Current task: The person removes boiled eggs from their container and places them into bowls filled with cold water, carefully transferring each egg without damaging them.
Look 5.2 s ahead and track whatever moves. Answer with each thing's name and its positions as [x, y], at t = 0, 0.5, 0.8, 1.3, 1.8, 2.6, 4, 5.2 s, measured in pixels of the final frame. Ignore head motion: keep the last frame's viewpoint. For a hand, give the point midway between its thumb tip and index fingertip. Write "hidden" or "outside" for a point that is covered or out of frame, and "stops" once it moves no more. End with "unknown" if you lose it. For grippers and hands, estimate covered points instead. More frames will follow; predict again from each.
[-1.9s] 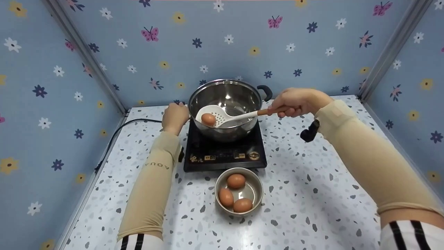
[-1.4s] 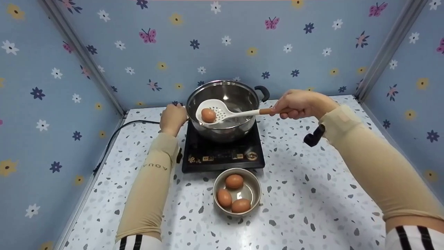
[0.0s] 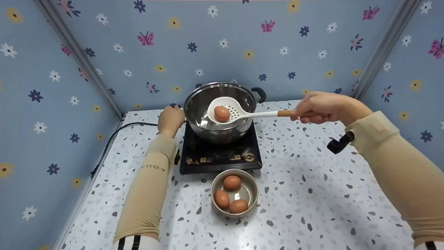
white slotted spoon with wooden handle: [257, 115] [262, 122] [265, 131] [268, 144] [270, 159] [270, 169] [270, 143] [256, 97]
brown egg: [222, 114] [227, 121] [228, 130] [230, 148] [232, 168] [233, 183] [245, 191] [245, 191]
right hand: [286, 114] [295, 122] [301, 129] [305, 142] [304, 155] [302, 166] [308, 145] [282, 100]

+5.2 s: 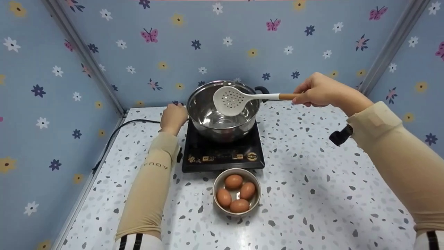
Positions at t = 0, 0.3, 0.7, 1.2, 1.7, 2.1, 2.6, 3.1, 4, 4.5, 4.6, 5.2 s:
white slotted spoon with wooden handle: [260, 97] [257, 100] [256, 99] [256, 106] [253, 111] [249, 114] [243, 118] [240, 119] [246, 117] [243, 118] [242, 117] [241, 113]
brown egg: hidden hidden hidden hidden hidden hidden [203, 124] [199, 120] [214, 127] [207, 123] [205, 122] [207, 112]
right hand: [286, 99] [281, 100] [277, 98] [276, 102] [274, 102] [271, 105] [265, 108] [261, 111] [270, 104] [267, 109] stops

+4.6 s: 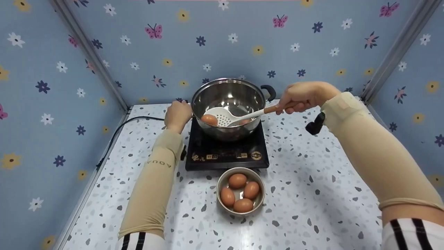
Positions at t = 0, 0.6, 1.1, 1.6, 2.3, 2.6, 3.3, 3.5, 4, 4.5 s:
white slotted spoon with wooden handle: [247, 116] [246, 112] [253, 111] [261, 111] [271, 120] [275, 127] [279, 146] [280, 153] [280, 167] [279, 172]
brown egg: [210, 120] [211, 110] [216, 107] [223, 109] [229, 119] [232, 125] [235, 151] [237, 161] [238, 178] [239, 187]
right hand: [271, 108] [272, 108] [280, 110] [291, 112] [306, 121] [313, 128] [320, 144] [320, 149] [316, 162] [314, 165]

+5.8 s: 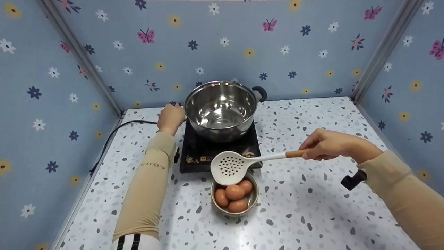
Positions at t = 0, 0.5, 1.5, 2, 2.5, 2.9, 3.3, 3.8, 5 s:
white slotted spoon with wooden handle: [264, 158] [261, 148] [260, 104] [260, 101] [254, 106] [250, 104] [250, 106] [247, 108] [240, 118]
right hand: [296, 155] [296, 146] [292, 110] [284, 103] [276, 106] [271, 104] [270, 106] [268, 103] [263, 109]

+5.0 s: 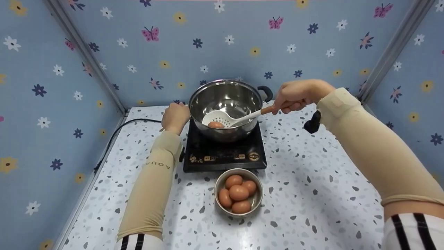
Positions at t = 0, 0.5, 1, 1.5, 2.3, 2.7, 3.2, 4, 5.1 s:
white slotted spoon with wooden handle: [245, 118] [244, 117] [252, 102] [262, 99] [268, 118] [272, 132] [275, 148] [274, 161] [274, 152]
brown egg: [216, 125] [214, 117] [221, 98] [228, 95] [230, 116] [233, 131] [238, 152] [240, 172] [243, 176]
right hand: [268, 109] [269, 110] [277, 100] [291, 99] [305, 119] [311, 133] [314, 148] [307, 162] [307, 155]

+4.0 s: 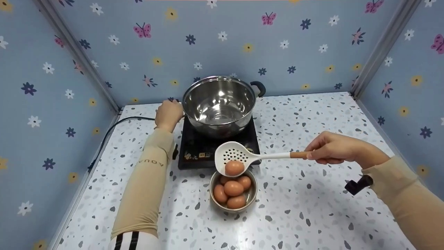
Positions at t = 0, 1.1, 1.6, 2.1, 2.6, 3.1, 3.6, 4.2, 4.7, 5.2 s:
white slotted spoon with wooden handle: [268, 156] [268, 147] [274, 115] [290, 94] [303, 96] [305, 112] [299, 124] [293, 129] [292, 132] [293, 133]
left hand: [172, 103] [172, 104] [170, 101] [172, 103] [171, 101] [165, 102] [166, 112] [166, 120] [170, 128] [179, 127]
right hand: [300, 157] [300, 149] [304, 129] [310, 116] [311, 118] [308, 128] [301, 136] [296, 143] [295, 145] [295, 149]

